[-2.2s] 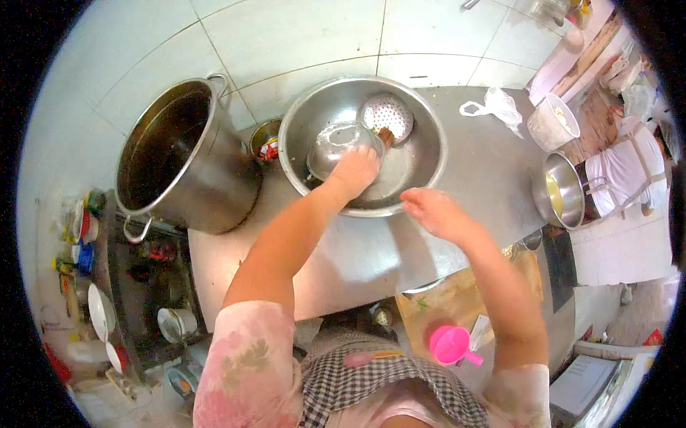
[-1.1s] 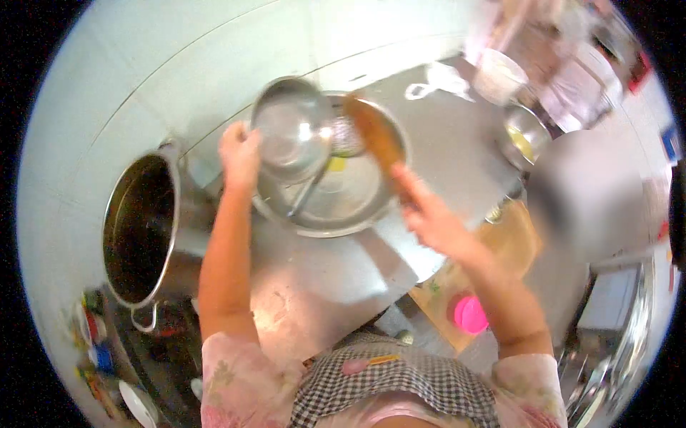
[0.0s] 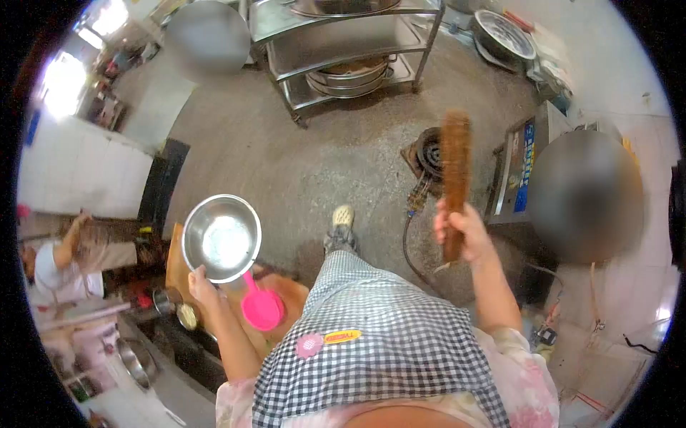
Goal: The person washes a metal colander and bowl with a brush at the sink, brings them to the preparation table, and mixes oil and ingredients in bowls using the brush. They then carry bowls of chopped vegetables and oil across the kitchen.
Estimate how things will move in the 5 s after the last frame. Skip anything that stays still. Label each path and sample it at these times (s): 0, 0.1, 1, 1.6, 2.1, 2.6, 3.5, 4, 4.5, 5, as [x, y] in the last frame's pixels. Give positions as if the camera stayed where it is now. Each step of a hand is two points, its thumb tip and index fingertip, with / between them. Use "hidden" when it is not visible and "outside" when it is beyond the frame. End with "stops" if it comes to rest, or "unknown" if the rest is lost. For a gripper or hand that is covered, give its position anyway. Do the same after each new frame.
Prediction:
small steel bowl: [222, 239] [210, 201] outside outside outside outside outside outside outside outside
bamboo pot brush: [454, 187] [484, 171] [514, 80] [522, 33] [513, 7] outside outside outside outside outside
left hand: [200, 267]/[200, 271] [189, 228]/[189, 228] outside outside outside outside outside outside outside outside
right hand: [451, 216]/[442, 208] [479, 188]/[473, 187] [509, 84]/[509, 88] [516, 39]/[516, 41] [510, 12]/[511, 14] outside outside outside outside outside

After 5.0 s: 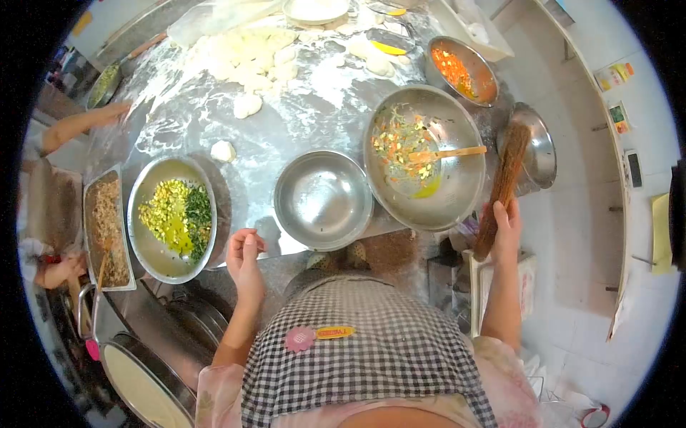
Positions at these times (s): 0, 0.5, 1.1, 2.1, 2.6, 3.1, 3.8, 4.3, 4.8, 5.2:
bamboo pot brush: [502, 190] [509, 162] [496, 195] [487, 182] [488, 147] [510, 119] [527, 41] [517, 33] [509, 57] [512, 47]
steel colander: [424, 157] [424, 157] [424, 157] [422, 159] [424, 157] [452, 132] [495, 40] [506, 41] [512, 42] [524, 50]
small wooden spatula: [447, 153] [447, 153] [418, 121] [317, 218] stops
left hand: [251, 235]/[255, 231] [424, 189]/[418, 183] [435, 123]/[437, 121] [312, 229]/[332, 214] [409, 219]/[399, 213] [428, 160]/[413, 136] [485, 16]/[489, 11] [493, 17]/[496, 13] [495, 21]/[494, 19] [502, 28]/[501, 25]
right hand: [498, 201]/[499, 193] [512, 180]/[516, 164] [499, 210]/[498, 183] [491, 194]/[492, 172] [500, 166]/[492, 147] [527, 131]/[517, 111] [535, 47]/[523, 32] [519, 40]/[510, 27] [516, 66]/[508, 54] [518, 56]/[510, 45]

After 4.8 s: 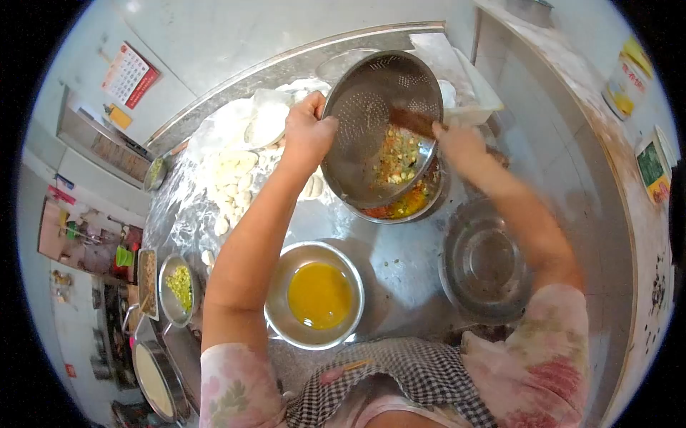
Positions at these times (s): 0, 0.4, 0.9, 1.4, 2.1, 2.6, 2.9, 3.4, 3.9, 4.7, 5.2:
bamboo pot brush: [439, 132] [418, 122] [437, 137] [432, 173] [456, 181] [483, 155] [476, 160] [487, 159] [376, 226] [250, 286] [338, 317]
steel colander: [381, 128] [393, 136] [385, 136] [380, 119] [356, 112] [304, 108] [315, 152] [498, 254] stops
left hand: [327, 121]/[316, 122] [336, 126]/[324, 127] [335, 135]/[332, 134] [323, 130]/[317, 134] [290, 131]/[281, 140] [256, 150]/[248, 151] [265, 192]/[259, 190] [455, 240]/[444, 234] [168, 311]/[170, 311] [184, 315]/[187, 314] [185, 314]/[189, 313]
right hand: [452, 141]/[441, 126] [435, 131]/[414, 120] [460, 147]/[444, 132] [449, 175]/[421, 164] [463, 181]/[442, 165] [499, 173]/[491, 147] [496, 177]/[485, 150] [516, 183]/[503, 139] [403, 239]/[406, 193] [262, 306]/[273, 269] [339, 332]/[355, 307]

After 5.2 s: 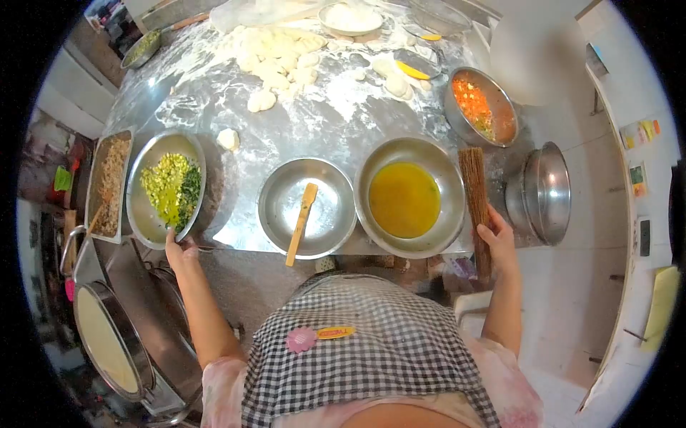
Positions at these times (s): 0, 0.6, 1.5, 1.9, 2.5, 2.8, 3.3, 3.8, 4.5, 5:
small steel bowl: [307, 208] [307, 208] [307, 208] [307, 208] [307, 208] [309, 208] [292, 209] [291, 204] [288, 199] [288, 199]
bamboo pot brush: [477, 212] [510, 233] [525, 228] [556, 199] [551, 207] hidden hidden hidden hidden [549, 195]
steel bowl of chopped green vegetables: [166, 189] [335, 44] [484, 102] stops
left hand: [168, 228]/[173, 228] [281, 77]/[278, 70] [469, 99]/[454, 106] [264, 63]/[269, 78] [262, 240]/[269, 245] [276, 234]/[273, 246] [257, 232]/[253, 239] [260, 233]/[260, 241] [328, 244]/[342, 252] [376, 215]/[366, 208]
right hand: [478, 227]/[483, 205] [511, 252]/[517, 231] [531, 252]/[534, 228] [558, 208]/[561, 195] [468, 218]/[468, 206] [454, 225]/[450, 223] [453, 226]/[447, 224] [454, 222]/[447, 221] [466, 205]/[458, 205] [561, 210]/[566, 199]

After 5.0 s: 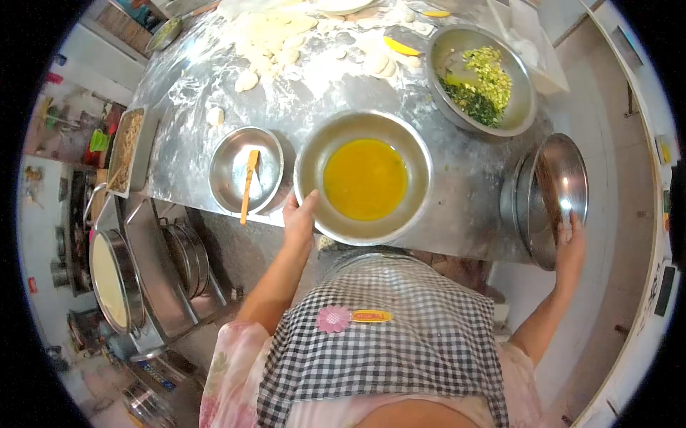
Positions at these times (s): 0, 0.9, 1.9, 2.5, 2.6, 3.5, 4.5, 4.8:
small wooden spatula: [249, 186] [249, 186] [249, 186] [244, 173] [255, 152] [458, 203] stops
left hand: [316, 193]/[313, 185] [315, 194]/[313, 185] [313, 191]/[312, 189] [251, 187]/[242, 184] [261, 171]/[255, 166] [293, 166]/[285, 155] [206, 184]/[203, 179] [182, 211]/[179, 209]
right hand: [564, 226]/[574, 213] [553, 228]/[559, 213] [553, 231]/[559, 215] [547, 235]/[558, 222] [546, 233]/[557, 223] [554, 227]/[562, 212] [418, 142]/[421, 125] [370, 52]/[381, 35]

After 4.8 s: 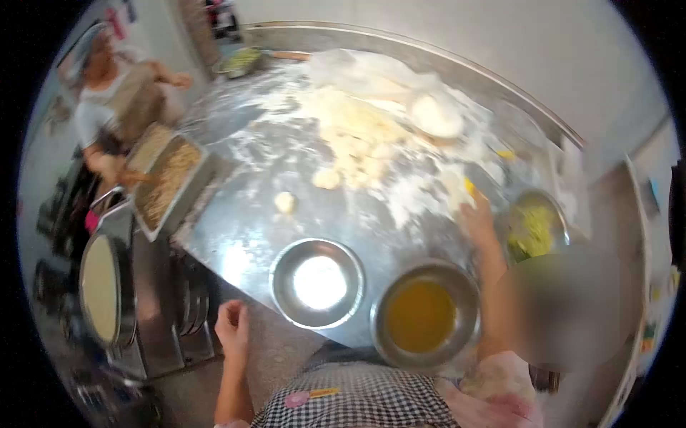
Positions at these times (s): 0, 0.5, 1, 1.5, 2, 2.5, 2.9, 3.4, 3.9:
round bowl of flour: [435, 117] [435, 117] [435, 117] [435, 117] [427, 129] [420, 161] stops
metal scraper with wooden handle: hidden hidden hidden hidden hidden [496, 168] [492, 171] [382, 93] [272, 141]
left hand: [243, 308]/[239, 303] [226, 298]/[222, 294] [202, 248]/[202, 243] [191, 249]/[190, 245] [219, 249]/[217, 244] [244, 243]/[240, 233] [243, 240]/[242, 230] [295, 160]/[287, 136] [272, 146]/[272, 138]
right hand: [462, 204]/[474, 187] [436, 198]/[448, 182] [423, 235]/[438, 222] [426, 144]/[430, 150] [450, 146]/[449, 144] [461, 130]/[463, 131] [483, 175]/[491, 178] [380, 100]/[382, 100] [457, 181]/[457, 175]

